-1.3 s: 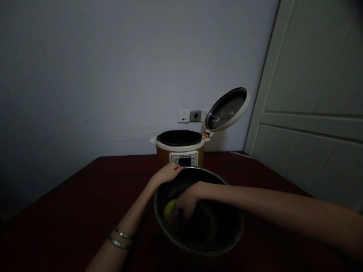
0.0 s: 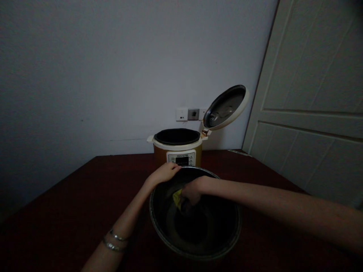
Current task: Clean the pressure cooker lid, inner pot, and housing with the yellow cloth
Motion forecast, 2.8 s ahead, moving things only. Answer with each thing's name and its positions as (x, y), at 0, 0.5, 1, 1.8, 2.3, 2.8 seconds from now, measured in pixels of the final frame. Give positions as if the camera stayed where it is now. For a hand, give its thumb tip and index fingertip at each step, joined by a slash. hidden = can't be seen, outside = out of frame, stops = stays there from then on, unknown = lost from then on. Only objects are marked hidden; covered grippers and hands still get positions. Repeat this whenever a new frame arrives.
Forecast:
yellow cloth: (178, 225) (189, 232) (180, 200) (189, 209) (196, 215) (170, 208)

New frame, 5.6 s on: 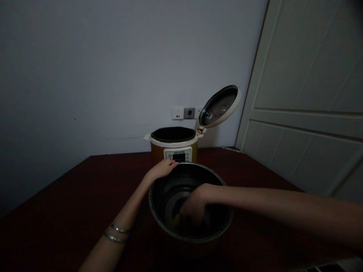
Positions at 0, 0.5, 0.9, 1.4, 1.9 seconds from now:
left hand: (179, 163)/(176, 171) (178, 163)/(176, 171) (178, 163)/(177, 170) (178, 164)/(175, 171) (174, 166)/(167, 173)

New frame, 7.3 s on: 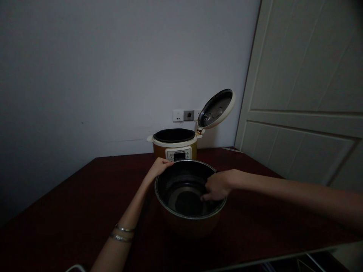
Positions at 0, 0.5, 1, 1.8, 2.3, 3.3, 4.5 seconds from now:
yellow cloth: hidden hidden (201, 204) (188, 178) (184, 170) hidden (175, 201)

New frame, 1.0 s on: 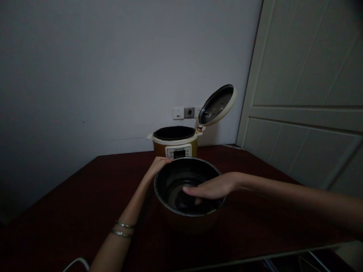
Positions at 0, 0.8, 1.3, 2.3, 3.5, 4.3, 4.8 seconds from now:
yellow cloth: (200, 201) (188, 175) (184, 167) hidden (174, 198) (175, 164) (195, 162)
left hand: (174, 160)/(174, 164) (195, 199)/(194, 210) (194, 203)/(191, 217) (180, 197)/(174, 180) (158, 179)/(156, 171) (162, 182)/(158, 172) (162, 182)/(157, 172)
right hand: (181, 190)/(188, 211) (203, 196)/(217, 198) (188, 172)/(188, 174) (177, 204)/(177, 210) (182, 200)/(181, 205) (181, 171)/(183, 170) (200, 175)/(201, 177)

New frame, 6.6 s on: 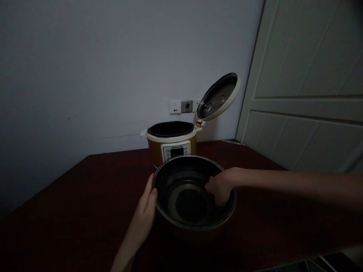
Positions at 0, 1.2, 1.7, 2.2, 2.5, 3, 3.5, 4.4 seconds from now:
round metal inner pot: (195, 197) (197, 200) (199, 202) stops
yellow cloth: (211, 184) hidden (168, 192) (198, 189) (215, 187) (170, 168) (221, 202) (177, 168)

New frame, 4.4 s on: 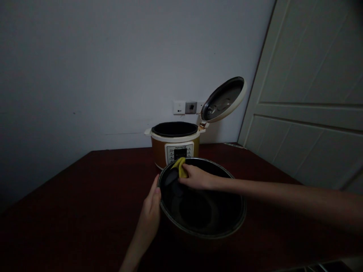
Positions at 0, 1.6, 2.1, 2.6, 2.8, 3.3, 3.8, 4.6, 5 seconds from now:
yellow cloth: (180, 168) (196, 219) (207, 209) (217, 200) (192, 174) (211, 190) (169, 189) (169, 198) (164, 178)
left hand: (158, 185)/(160, 174) (157, 186)/(158, 177) (157, 187)/(159, 176) (157, 186)/(159, 174) (158, 186)/(159, 174) (157, 187)/(157, 175) (158, 187)/(157, 175) (157, 187)/(158, 174) (173, 214)/(160, 176)
right hand: (179, 182)/(177, 173) (204, 225)/(207, 220) unknown

